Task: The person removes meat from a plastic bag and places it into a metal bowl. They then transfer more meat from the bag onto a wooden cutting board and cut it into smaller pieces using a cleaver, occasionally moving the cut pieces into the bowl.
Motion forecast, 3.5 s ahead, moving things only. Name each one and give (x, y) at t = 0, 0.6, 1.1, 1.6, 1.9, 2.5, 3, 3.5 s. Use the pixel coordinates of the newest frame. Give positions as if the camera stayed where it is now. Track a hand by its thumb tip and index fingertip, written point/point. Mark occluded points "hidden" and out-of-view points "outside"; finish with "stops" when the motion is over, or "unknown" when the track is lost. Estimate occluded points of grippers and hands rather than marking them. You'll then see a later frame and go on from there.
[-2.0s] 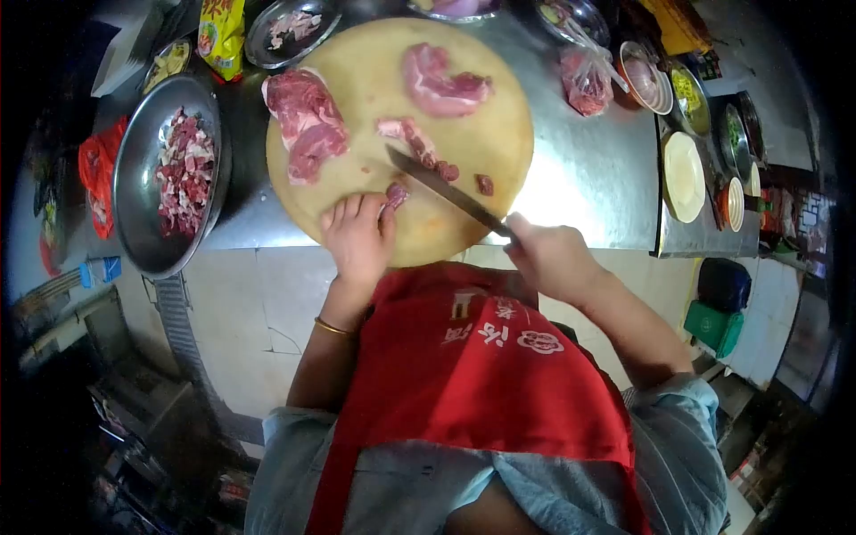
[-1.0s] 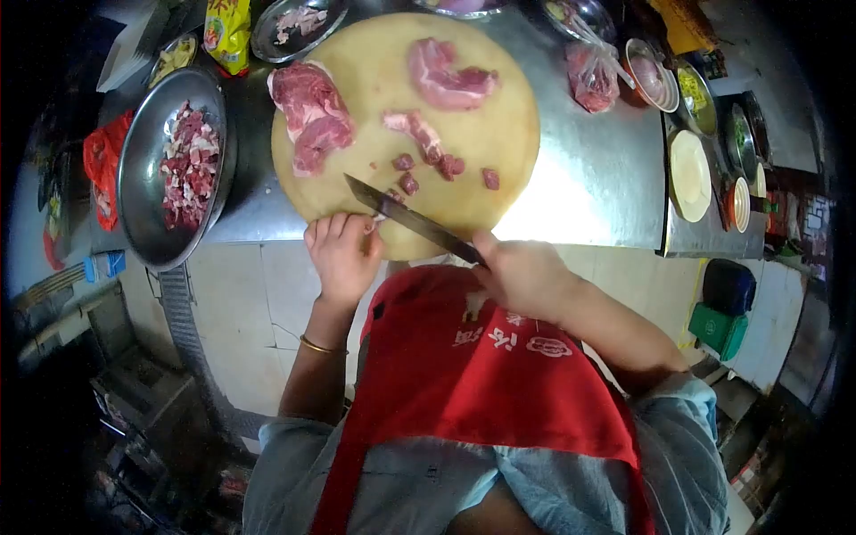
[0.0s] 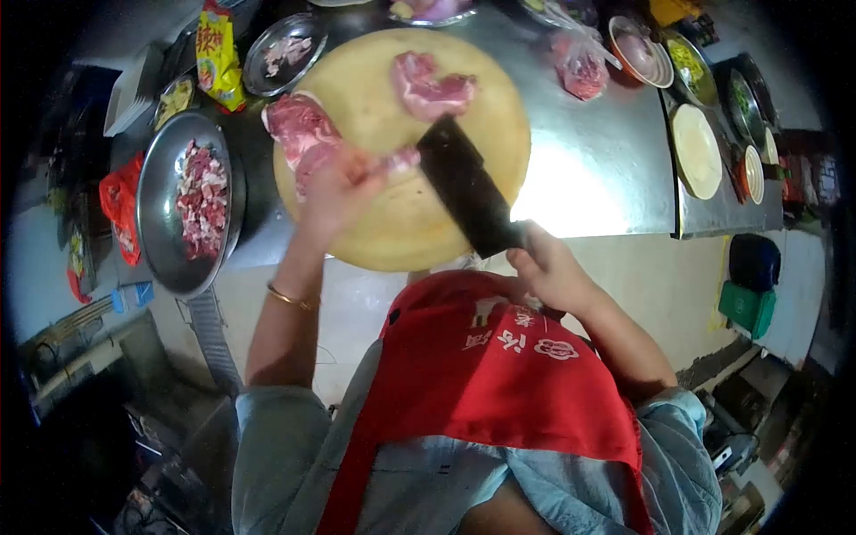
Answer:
cleaver: (467, 185) (436, 220) (396, 196) (418, 229) (385, 208) (368, 213) (400, 248) (398, 230)
fatty meat strip: (396, 162) (397, 204) (394, 209) (392, 209) (384, 221) (376, 232) (370, 240) (367, 245)
left hand: (384, 184)/(371, 166) (393, 214)/(387, 205) (392, 216)/(387, 207) (385, 224)/(381, 219) (381, 228)/(376, 221) (379, 235)/(373, 228) (372, 246)/(365, 239) (367, 254)/(365, 244)
right hand: (512, 254)/(516, 239) (509, 288)/(508, 264) (470, 256)/(467, 235) (497, 292)/(495, 269) (456, 263)/(459, 243) (440, 267)/(441, 247) (499, 303)/(489, 278) (466, 272)/(466, 250)

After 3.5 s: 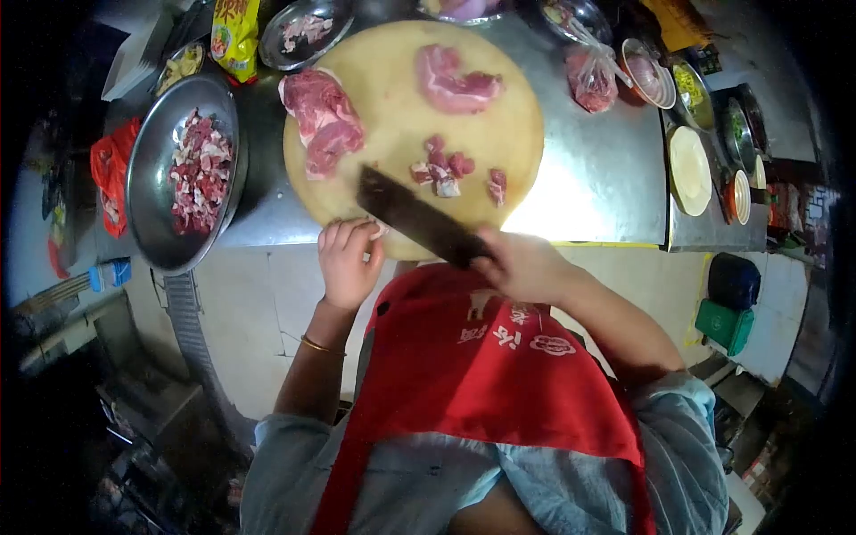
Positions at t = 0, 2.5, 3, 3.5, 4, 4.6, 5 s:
cleaver: (415, 215) hidden (529, 198) (533, 198) (530, 195) (534, 188) (498, 171)
large marbled meat slab: (322, 120) hidden (318, 123) (341, 90) (345, 73) stops
curved pink meat piece: (456, 83) (456, 83) (456, 83) (456, 83) (465, 88) (448, 163) (440, 118)

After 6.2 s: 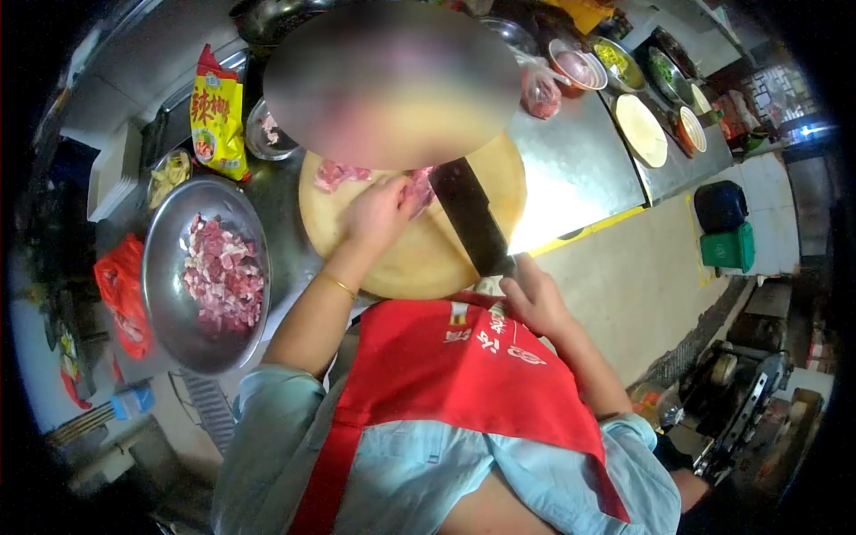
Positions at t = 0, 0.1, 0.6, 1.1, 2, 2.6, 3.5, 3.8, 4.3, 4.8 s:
cleaver: (469, 217) (471, 215) (455, 207) (452, 188) (502, 216) (431, 209) (455, 228) (424, 250) (365, 229) (495, 246)
curved pink meat piece: (421, 187) (421, 186) (400, 200) (386, 200) (447, 204) (460, 207) stops
left hand: (408, 195)/(407, 182) (405, 193)/(404, 184) (384, 209)/(384, 208) (387, 195)/(385, 204) (439, 227)/(441, 225) (433, 241)/(434, 241) (387, 264)/(389, 246) (386, 261)/(384, 252) (392, 263)/(387, 261) (383, 231)/(386, 222)
right hand: (505, 282)/(512, 262) (506, 281)/(512, 261) (513, 260)/(508, 241) (514, 232)/(508, 221) (553, 285)/(553, 262) (495, 254)/(500, 239) (509, 285)/(513, 264) (491, 289)/(495, 269) (435, 260)/(435, 241) (541, 308)/(547, 291)

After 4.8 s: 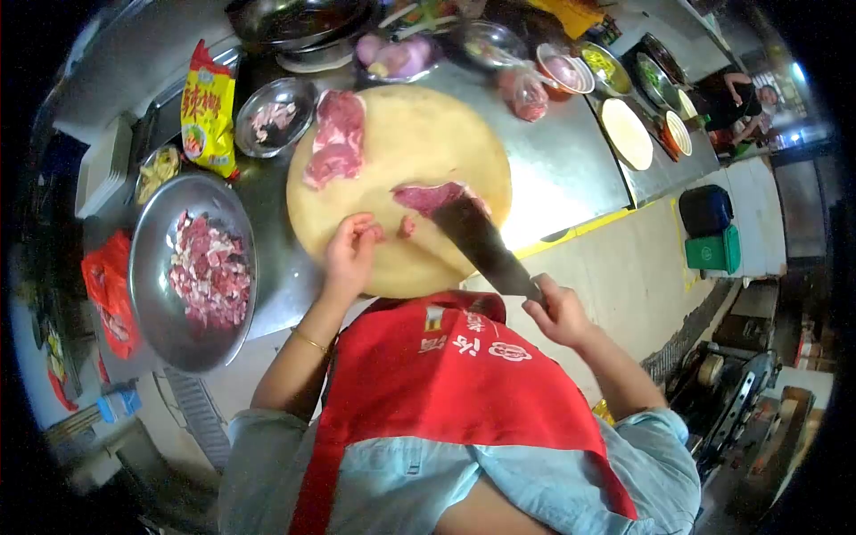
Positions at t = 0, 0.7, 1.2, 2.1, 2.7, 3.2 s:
cleaver: (480, 245) (529, 215) (528, 215) (526, 216) (528, 210) (520, 208)
curved pink meat piece: (436, 199) (436, 199) (436, 199) (456, 215) (392, 149) (425, 164)
left hand: (370, 229)/(373, 220) (362, 207)/(358, 175) unknown
right hand: (526, 305)/(532, 289) (523, 277)/(529, 270) unknown

